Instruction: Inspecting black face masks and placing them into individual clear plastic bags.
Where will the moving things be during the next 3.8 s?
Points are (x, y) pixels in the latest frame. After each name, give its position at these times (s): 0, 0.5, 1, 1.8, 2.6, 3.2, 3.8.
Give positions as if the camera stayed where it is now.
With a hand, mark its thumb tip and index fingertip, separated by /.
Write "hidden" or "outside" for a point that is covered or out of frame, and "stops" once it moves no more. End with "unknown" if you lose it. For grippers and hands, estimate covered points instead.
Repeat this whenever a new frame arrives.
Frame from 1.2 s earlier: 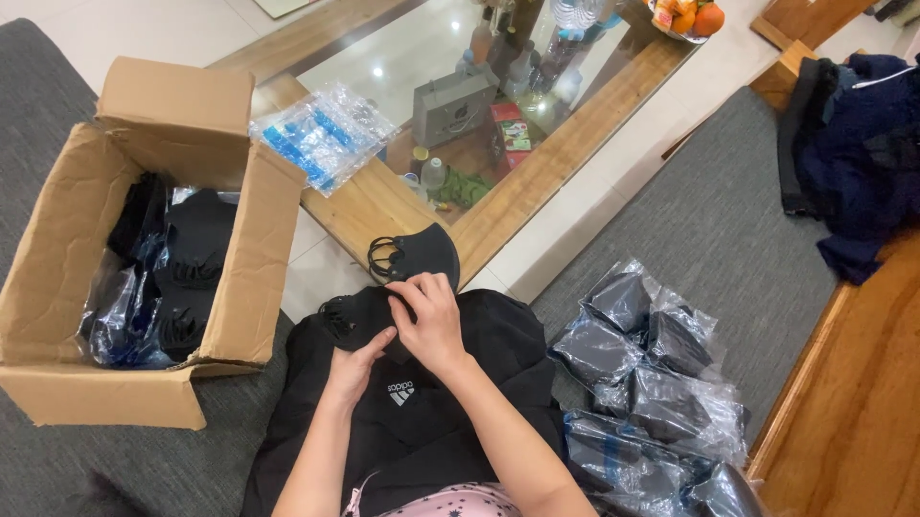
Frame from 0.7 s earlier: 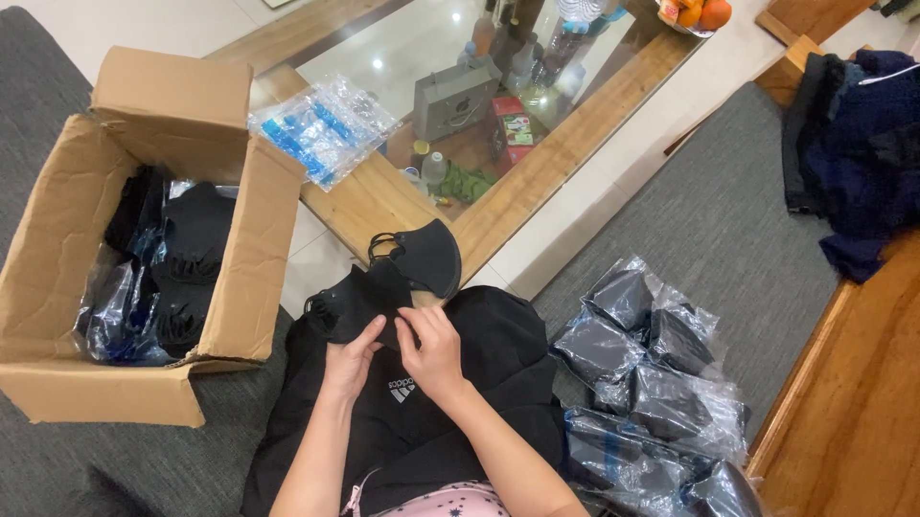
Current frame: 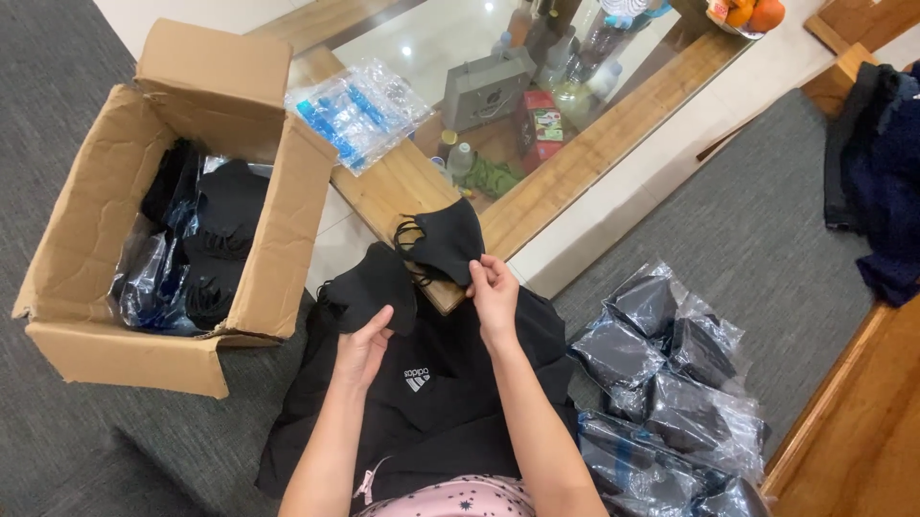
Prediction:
stack of black face masks: (368, 292) (379, 293) (385, 294) (386, 303) (379, 295) (360, 290) (378, 294)
black face mask: hidden hidden hidden hidden (404, 285) (449, 248) (448, 246)
left hand: (389, 314)/(377, 294) (400, 316)/(385, 292) (408, 311)/(390, 286) (423, 316)/(405, 295) (412, 313)/(394, 291) (381, 315)/(366, 296) (399, 316)/(386, 287)
right hand: (476, 264)/(474, 260) (477, 271)/(491, 256) (461, 273)/(475, 253) (419, 284)/(422, 262) (423, 305)/(422, 299) (475, 267)/(472, 266) (469, 266)/(475, 251)

